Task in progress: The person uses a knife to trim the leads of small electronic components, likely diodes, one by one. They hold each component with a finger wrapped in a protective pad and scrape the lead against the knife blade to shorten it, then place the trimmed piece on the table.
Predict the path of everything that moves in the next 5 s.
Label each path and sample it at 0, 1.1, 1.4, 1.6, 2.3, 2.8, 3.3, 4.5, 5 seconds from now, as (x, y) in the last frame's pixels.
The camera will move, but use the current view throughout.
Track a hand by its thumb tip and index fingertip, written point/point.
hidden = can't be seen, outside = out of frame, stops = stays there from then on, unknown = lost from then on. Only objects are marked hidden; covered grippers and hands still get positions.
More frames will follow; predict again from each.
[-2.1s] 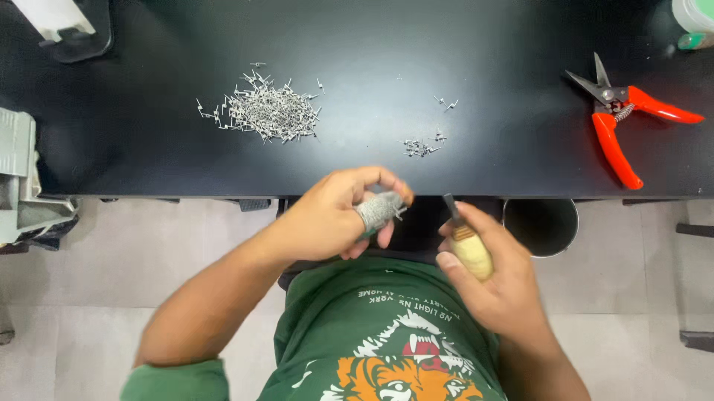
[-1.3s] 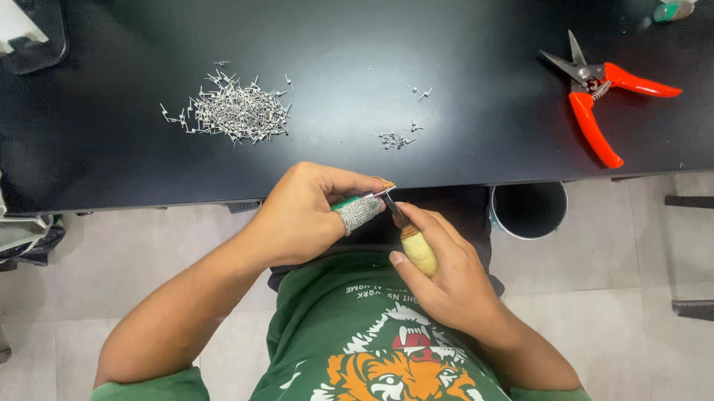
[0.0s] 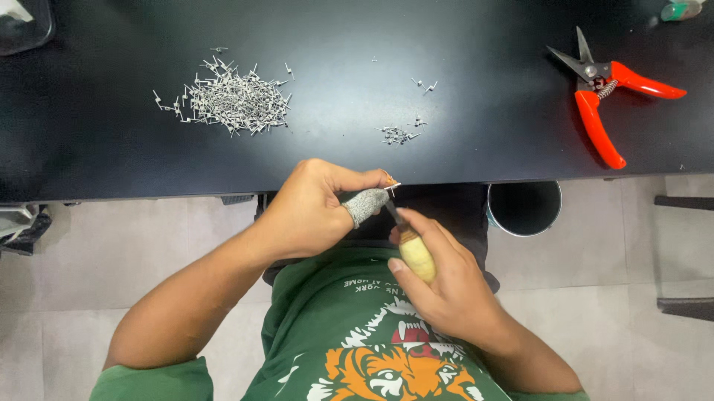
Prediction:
knife with pale yellow handle: (411, 242) (421, 64) (456, 56) (442, 66) (538, 51) (501, 192) (431, 219) (426, 226) (426, 228)
green-handled pin tool: hidden (265, 131) (333, 171) (342, 171) (339, 172) (347, 183) (354, 195) hidden hidden
small metal component with leads: (431, 88) hidden hidden hidden hidden (442, 197) (395, 170) (397, 178) (399, 179)
left hand: (377, 201)/(401, 194) (290, 124)/(299, 100) (357, 165)/(365, 139) (364, 168)/(372, 137) (363, 167)/(371, 136) (407, 204)/(432, 203) (387, 193)/(398, 168) (381, 192)/(399, 179) (382, 193)/(399, 180)
right hand: (397, 260)/(399, 214) (420, 87)/(418, 68) (414, 82)/(427, 48) (419, 94)/(420, 67) (457, 84)/(490, 45) (439, 202)/(464, 177) (416, 240)/(423, 181) (408, 236)/(414, 194) (410, 239)/(415, 195)

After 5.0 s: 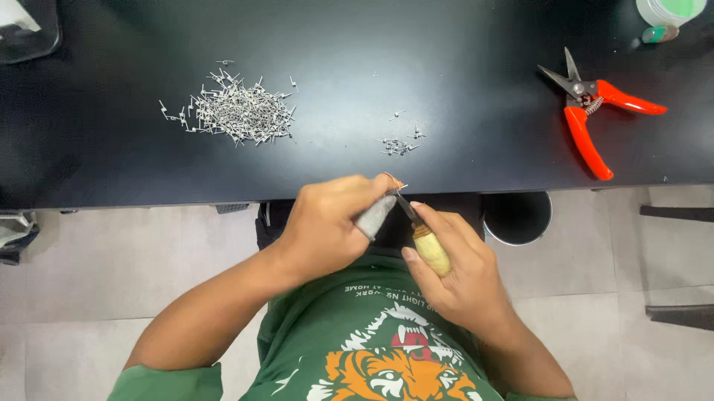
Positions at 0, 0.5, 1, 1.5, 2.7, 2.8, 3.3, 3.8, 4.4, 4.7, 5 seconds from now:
knife with pale yellow handle: (425, 236) (423, 238) (420, 239) (430, 235) (414, 240) (415, 242) (445, 271) (431, 280) (445, 114) (395, 102) (523, 83)
green-handled pin tool: hidden hidden hidden hidden hidden hidden hidden hidden (236, 140) (242, 129) (343, 194)
small metal component with leads: (399, 188) (400, 194) (398, 197) (392, 189) (380, 200) (381, 202) (369, 280) (366, 290) hidden hidden hidden
small metal component with leads: (396, 115) (396, 115) (396, 115) (396, 115) (396, 115) (396, 115) (396, 115) (396, 115) (396, 115) (397, 136) (398, 152)
left hand: (383, 202)/(400, 189) (389, 204)/(404, 189) (366, 214)/(398, 196) (375, 203)/(390, 190) (376, 205)/(377, 202) (378, 208)/(375, 203) (367, 289)/(359, 288) (362, 283)/(345, 300) (260, 110)/(238, 99) (265, 117)/(239, 76) (362, 182)/(371, 166)
right hand: (409, 246)/(415, 204) (408, 249)/(413, 206) (405, 254)/(408, 211) (413, 252)/(416, 207) (409, 248)/(405, 211) (414, 244)/(408, 211) (437, 272)/(423, 263) (433, 271)/(410, 268) (425, 136)/(433, 102) (401, 117)/(395, 97) (445, 120)/(476, 81)

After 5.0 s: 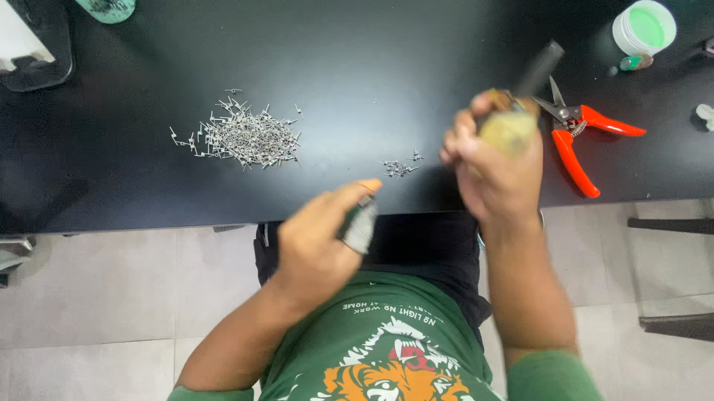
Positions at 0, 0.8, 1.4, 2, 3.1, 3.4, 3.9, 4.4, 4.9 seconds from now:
knife with pale yellow handle: (517, 114) (449, 232) (421, 256) (418, 256) (417, 254) (417, 255) (419, 256) (425, 252) (421, 257)
green-handled pin tool: (353, 216) (357, 229) (360, 238) hidden hidden hidden (359, 238) stops
small metal component with leads: (401, 173) (404, 216) (391, 215) (393, 206) (390, 212) (391, 214) (392, 217) (392, 211) (384, 218)
left hand: (370, 204)/(379, 190) (401, 228)/(411, 217) (390, 234)/(398, 214) (373, 218)/(390, 205) (375, 228)/(390, 214) (383, 228)/(395, 212) (385, 230)/(397, 213) (377, 225)/(389, 216) (376, 236)/(377, 212)
right hand: (446, 146)/(473, 110) (419, 252)/(442, 203) (407, 270)/(408, 230) (406, 270)/(408, 230) (403, 268)/(405, 230) (405, 269)/(406, 230) (405, 271)/(406, 232) (410, 269)/(411, 228) (408, 273)/(406, 234)

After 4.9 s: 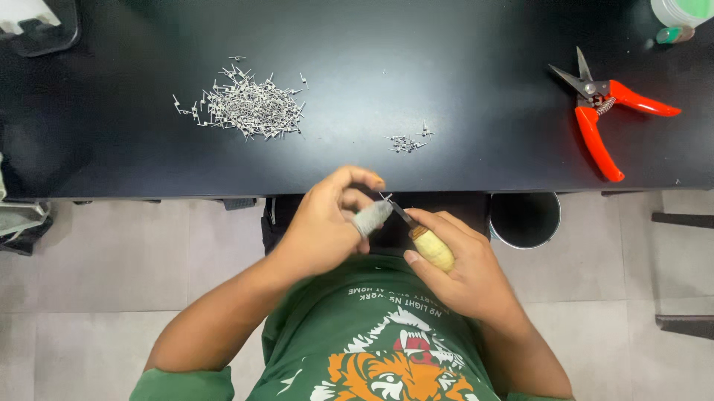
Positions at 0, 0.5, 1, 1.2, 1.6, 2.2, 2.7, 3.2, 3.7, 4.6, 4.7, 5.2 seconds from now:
knife with pale yellow handle: (423, 237) (419, 237) (433, 240) (431, 239) (421, 240) (419, 243) (420, 241) (430, 242) (425, 244) (450, 259) (451, 269) (439, 278)
green-handled pin tool: (359, 212) (359, 210) (360, 228) (356, 223) (350, 213) hidden hidden hidden hidden hidden hidden hidden
small metal component with leads: (386, 197) (392, 188) (388, 201) (389, 197) (389, 195) (393, 199) (395, 201) (396, 196) (387, 205) (381, 247) (381, 253) (376, 287)
left hand: (376, 214)/(377, 189) (384, 196)/(388, 189) (371, 211)/(389, 210) (377, 213)/(390, 202) (378, 211)/(390, 188) (383, 215)/(396, 193) (386, 217)/(399, 199) (383, 206)/(395, 201) (382, 212)/(380, 192) (379, 269)/(373, 261) (376, 282)/(376, 275) (369, 289)/(367, 290)
right hand: (408, 254)/(408, 213) (409, 250)/(414, 208) (420, 256)/(424, 212) (417, 256)/(419, 213) (408, 256)/(409, 213) (405, 258)/(406, 217) (407, 258)/(407, 217) (414, 258)/(416, 212) (411, 257)/(412, 216) (439, 255)/(430, 241) (440, 258)/(429, 252) (438, 265)/(413, 268)

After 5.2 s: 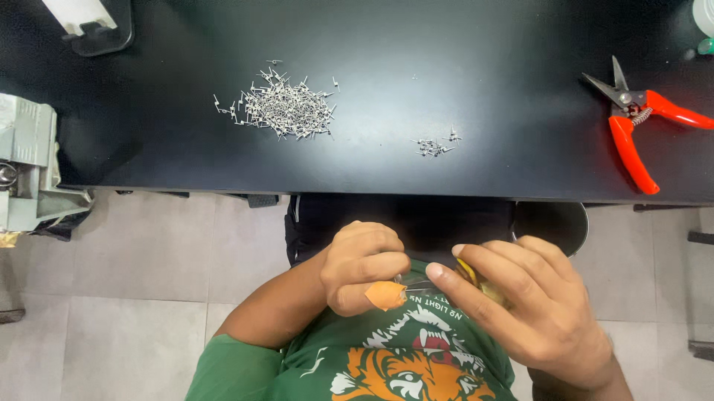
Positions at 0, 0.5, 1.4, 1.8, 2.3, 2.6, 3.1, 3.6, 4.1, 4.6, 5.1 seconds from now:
knife with pale yellow handle: (463, 280) (469, 272) (555, 165) (465, 118) (475, 124) (476, 118) (454, 127) (497, 102) (514, 184) (467, 222) (455, 244)
green-handled pin tool: hidden hidden (324, 167) (292, 122) (333, 144) (334, 145) (338, 146) (348, 157) (369, 184) (389, 210) (392, 214)
small metal component with leads: hidden hidden hidden hidden hidden hidden hidden (456, 122) (447, 203) (426, 191) (429, 198)
left hand: (393, 285)/(391, 286) (385, 282)/(384, 284) (342, 153)/(332, 137) (309, 106)/(297, 79) (358, 131)/(344, 102) (358, 135)/(347, 112) (358, 136)/(354, 118) (366, 150)/(371, 131) (428, 205)/(444, 198) (420, 211)/(432, 189) (425, 216)/(433, 194)
right hand: (462, 266)/(438, 267) (458, 267)/(447, 260) (509, 175)/(546, 122) (456, 141)/(461, 114) (462, 146)/(465, 118) (462, 144)/(462, 113) (455, 149)/(451, 126) (456, 130)/(471, 99) (451, 197)/(476, 168) (443, 240)/(468, 179) (437, 254)/(443, 211)

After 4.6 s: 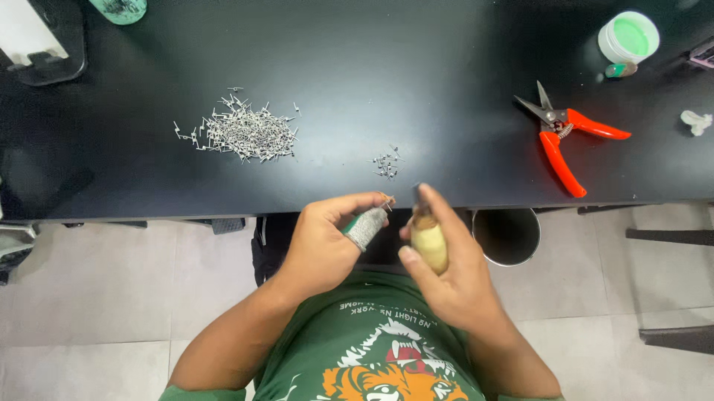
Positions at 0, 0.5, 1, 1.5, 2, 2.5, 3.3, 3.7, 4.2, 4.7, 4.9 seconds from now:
knife with pale yellow handle: (426, 231) (417, 252) (415, 248) (413, 252) (411, 249) (414, 251) (413, 254) (413, 256) (414, 253) (417, 250) (419, 250)
left hand: (383, 223)/(392, 202) (388, 228)/(394, 207) (374, 205)/(382, 201) (361, 233)/(387, 213) (365, 229)/(392, 208) (355, 234)/(389, 208) (342, 236)/(383, 205) (370, 222)/(386, 209) (367, 232)/(389, 210) (354, 237)/(384, 207) (371, 226)/(376, 207)
right hand: (406, 249)/(423, 191) (402, 263)/(404, 222) (403, 265)/(405, 222) (401, 265)/(403, 225) (398, 264)/(400, 224) (402, 268)/(400, 226) (399, 270)/(399, 226) (402, 268)/(403, 227) stops

